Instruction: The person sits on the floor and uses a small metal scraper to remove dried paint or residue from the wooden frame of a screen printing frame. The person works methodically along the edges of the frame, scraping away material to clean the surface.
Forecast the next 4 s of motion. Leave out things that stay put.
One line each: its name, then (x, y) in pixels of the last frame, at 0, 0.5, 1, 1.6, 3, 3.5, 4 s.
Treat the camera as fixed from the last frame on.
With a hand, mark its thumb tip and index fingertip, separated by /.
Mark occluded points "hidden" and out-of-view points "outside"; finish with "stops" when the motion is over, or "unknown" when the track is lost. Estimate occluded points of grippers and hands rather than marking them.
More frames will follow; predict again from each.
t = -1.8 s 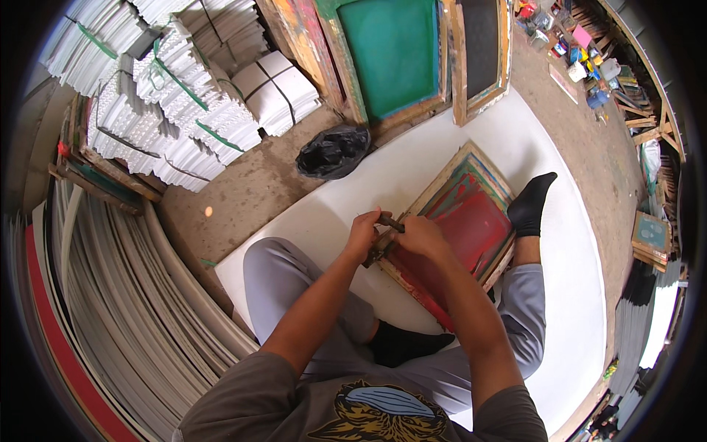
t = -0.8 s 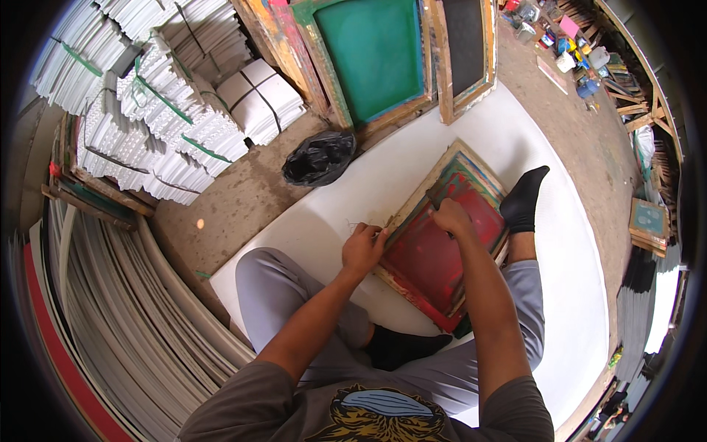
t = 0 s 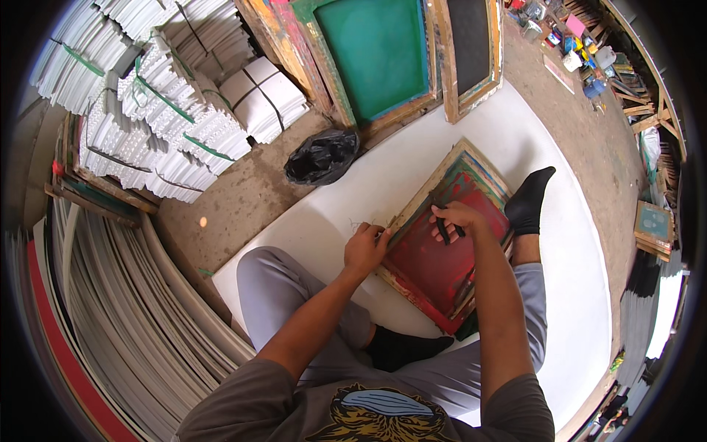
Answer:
small dark metal scraper tool: (440, 223) (442, 209) (444, 209) (442, 215) (395, 238) (442, 200) (439, 200)
left hand: (389, 230)/(383, 231) (389, 230)/(383, 232) (389, 230)/(383, 231) (388, 229)/(382, 232) (369, 217)/(368, 217) (386, 230)/(377, 225) (386, 230)/(378, 226)
right hand: (431, 207)/(434, 221) (432, 211)/(441, 219) (434, 209)/(443, 220) (433, 207)/(436, 221) (387, 239)/(401, 245) (435, 205)/(449, 208) (432, 204)/(445, 209)

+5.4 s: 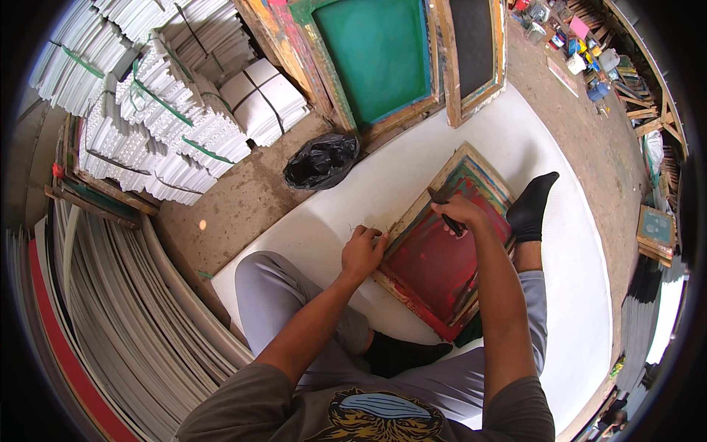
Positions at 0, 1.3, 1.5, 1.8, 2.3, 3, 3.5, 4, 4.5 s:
small dark metal scraper tool: (444, 210) (436, 204) (421, 213) (387, 234) (442, 214) (450, 207) (451, 209) (444, 202) (398, 234)
left hand: (386, 235)/(379, 234) (386, 233)/(379, 234) (379, 227)/(376, 227) (369, 219)/(378, 226) (377, 232)/(367, 232) (385, 236)/(378, 238) (385, 236)/(377, 239) (387, 235)/(378, 239) (374, 219)/(381, 227)
right hand: (434, 207)/(441, 217) (436, 213)/(443, 212) (421, 223)/(429, 220) (387, 244)/(400, 240) (431, 218)/(444, 223) (440, 207)/(452, 220) (441, 211)/(451, 220) (449, 211)/(451, 215) (400, 243)/(410, 240)

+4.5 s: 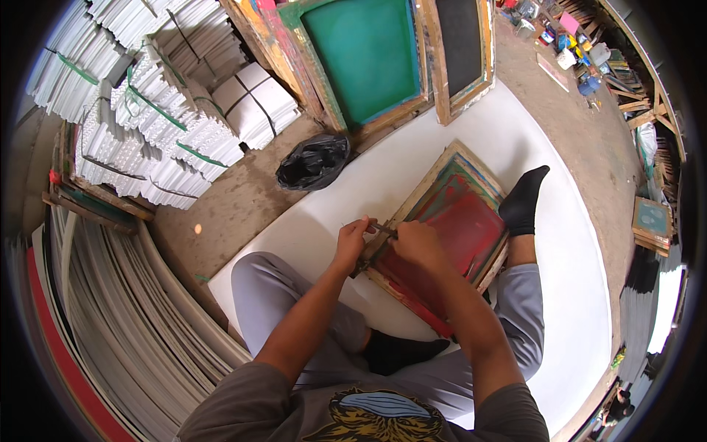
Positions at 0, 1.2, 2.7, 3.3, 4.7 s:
small dark metal scraper tool: (390, 232) (439, 202) (381, 233) (429, 212) (443, 201)
left hand: (366, 217)/(373, 225) (378, 236)/(371, 239) (359, 219)/(370, 222) (364, 230)/(357, 227) (377, 236)/(371, 236)
right hand: (392, 240)/(403, 237) (426, 198)/(436, 210) (387, 245)/(388, 237) (419, 217)/(429, 222) (432, 200)/(438, 208)

